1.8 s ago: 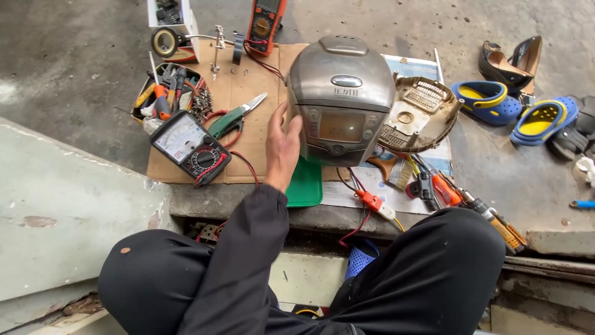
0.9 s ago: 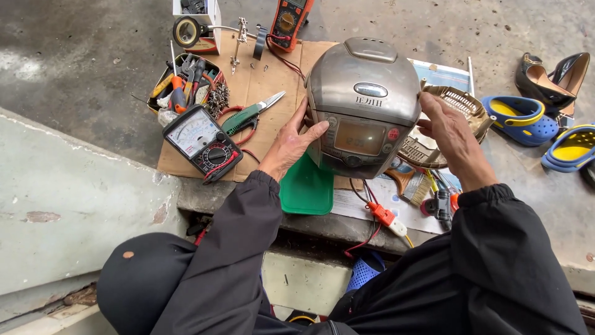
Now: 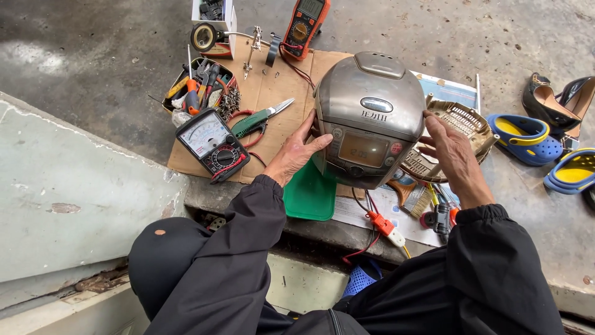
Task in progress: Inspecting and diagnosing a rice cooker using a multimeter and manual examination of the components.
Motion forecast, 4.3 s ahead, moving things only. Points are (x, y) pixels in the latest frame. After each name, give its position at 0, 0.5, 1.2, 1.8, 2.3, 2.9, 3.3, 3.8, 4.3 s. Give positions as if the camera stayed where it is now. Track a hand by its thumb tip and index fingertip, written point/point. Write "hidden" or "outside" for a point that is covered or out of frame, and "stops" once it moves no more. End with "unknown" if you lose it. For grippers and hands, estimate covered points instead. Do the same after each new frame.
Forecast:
left hand: (331, 135)/(312, 108) (334, 133)/(313, 107) (334, 131)/(313, 105) (334, 131)/(314, 104) (334, 133)/(314, 106) (346, 127)/(317, 103) stops
right hand: (428, 111)/(425, 109) (437, 104)/(424, 107) (430, 109)/(424, 105) (430, 113)/(427, 104) (431, 114)/(428, 105) (429, 116)/(427, 106) (433, 115)/(427, 105) (433, 117)/(426, 105) (417, 117)/(424, 105)

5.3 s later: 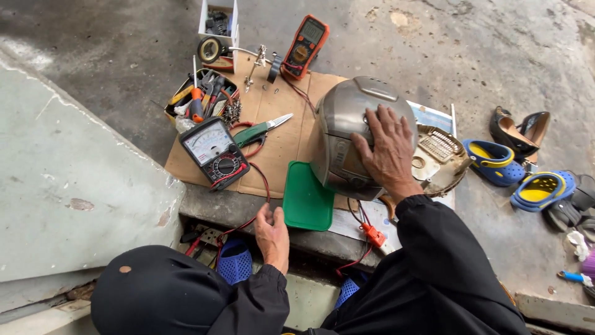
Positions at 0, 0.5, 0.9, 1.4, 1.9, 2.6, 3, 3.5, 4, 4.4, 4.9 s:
silver rice cooker: (363, 138) (361, 130) (366, 123) (373, 131) (386, 126) (387, 123) (388, 125) (387, 124) (382, 131) (381, 134) (377, 141)
green plastic tray: (308, 196) (307, 193) (314, 201) (314, 201) (314, 201) (314, 201) (307, 198) (268, 169) stops
left hand: (281, 209)/(270, 205) (292, 206)/(279, 217) (320, 174)/(297, 156) (382, 172)/(340, 114) (401, 157)/(354, 102) (398, 135)/(362, 78) (400, 138)/(366, 78) (397, 144)/(359, 84) (389, 169)/(342, 107) (381, 178)/(340, 113) (393, 134)/(358, 95)
right hand: (350, 137)/(367, 110) (349, 131)/(365, 103) (402, 130)/(411, 125) (376, 191)/(375, 191) (386, 185)/(382, 187) (383, 201)/(375, 197) (322, 218)/(331, 206) (343, 208)/(335, 203) (432, 166)/(412, 167) (402, 182)/(407, 171) (392, 195)/(397, 178)

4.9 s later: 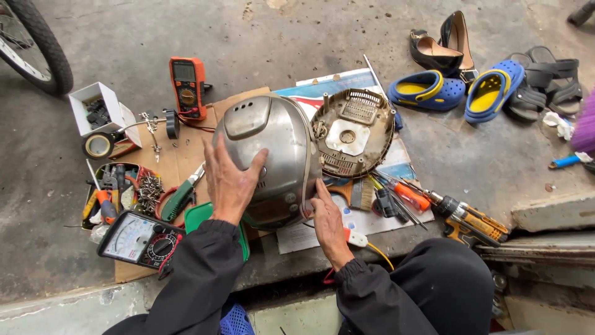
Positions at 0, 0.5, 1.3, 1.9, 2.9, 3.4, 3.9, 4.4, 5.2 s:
silver rice cooker: (266, 160) (266, 155) (267, 158) (269, 157) (257, 176) (256, 160) (256, 166) (256, 165) (233, 159)
beige vented cooker base cover: (352, 133) (352, 133) (352, 133) (368, 130) (374, 174) (359, 167) stops
left hand: (268, 150)/(220, 129) (314, 153)/(256, 111) (312, 166)/(277, 111) (310, 170)/(273, 119) (286, 174)/(249, 141) (210, 212)/(205, 202) (204, 214)/(204, 204) (209, 210)/(206, 201) (117, 120)/(132, 98)
right hand: (313, 201)/(316, 177) (310, 204)/(317, 174) (391, 140)/(399, 147) (392, 151)/(392, 158) (394, 195)/(407, 200) (256, 190)/(289, 163) (236, 187)/(282, 148) (236, 184)/(279, 145) (265, 128)/(275, 116)

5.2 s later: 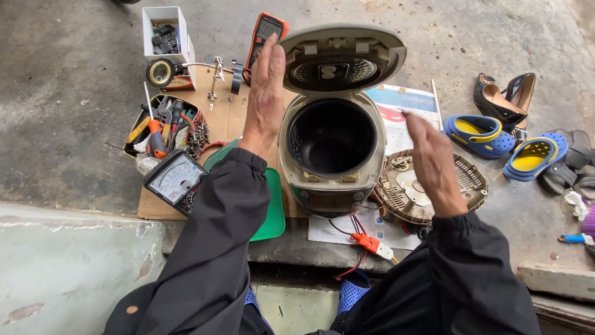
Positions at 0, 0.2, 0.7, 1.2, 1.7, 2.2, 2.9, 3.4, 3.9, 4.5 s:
silver rice cooker: (332, 135) (333, 130) (333, 130) (333, 130) (333, 130) (333, 130) (333, 130) (360, 126) (342, 142) (330, 145)
left hand: (276, 57)/(275, 37) (268, 60)/(263, 38) (327, 139)/(328, 154) (324, 146)/(320, 157) (325, 156)/(317, 158) (331, 158)/(316, 157) (327, 143)/(317, 160) (346, 12)/(327, 9) (332, 159)/(306, 124) (305, 176)/(303, 148)
right hand: (413, 121)/(404, 110) (403, 142)/(398, 136) (403, 124)/(409, 119) (410, 124)/(417, 116) (413, 126)/(423, 118) (418, 127)/(430, 118) (423, 137)/(436, 125) (433, 132)/(445, 120) (437, 141)/(448, 130) (349, 163)/(384, 141)

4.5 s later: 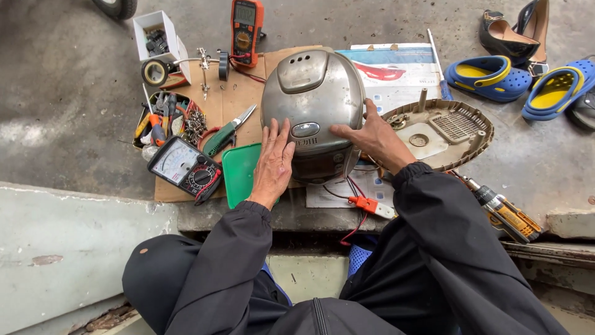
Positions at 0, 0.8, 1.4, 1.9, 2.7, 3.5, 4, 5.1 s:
left hand: (293, 145)/(287, 119) (290, 142)/(265, 120) (321, 147)/(279, 112) (321, 143)/(275, 110) (277, 162)/(264, 128) (288, 166)/(264, 134) stops
right hand: (328, 125)/(367, 101) (377, 159)/(377, 154) (340, 189)/(349, 185) (338, 192)/(346, 189) (310, 239)/(314, 225) (306, 272)/(310, 258) (303, 273)/(308, 258) (320, 193)/(326, 178)

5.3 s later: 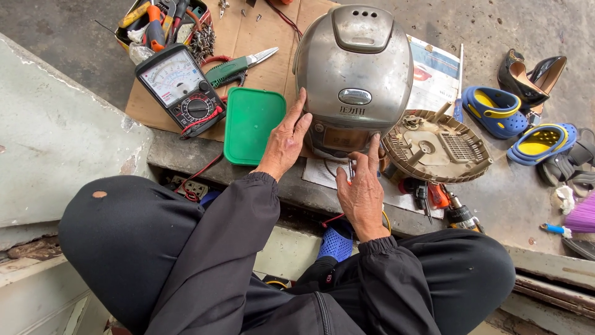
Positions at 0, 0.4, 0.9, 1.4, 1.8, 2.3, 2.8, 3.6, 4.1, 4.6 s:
left hand: (313, 115)/(305, 87) (307, 111)/(305, 87) (306, 112)/(304, 88) (305, 112)/(302, 86) (297, 128)/(306, 91) (295, 130)/(307, 90) stops
right hand: (340, 171)/(351, 159) (336, 173)/(349, 156) (337, 170)/(351, 155) (313, 211)/(321, 197) (304, 211)/(312, 201) (304, 211)/(311, 205) stops

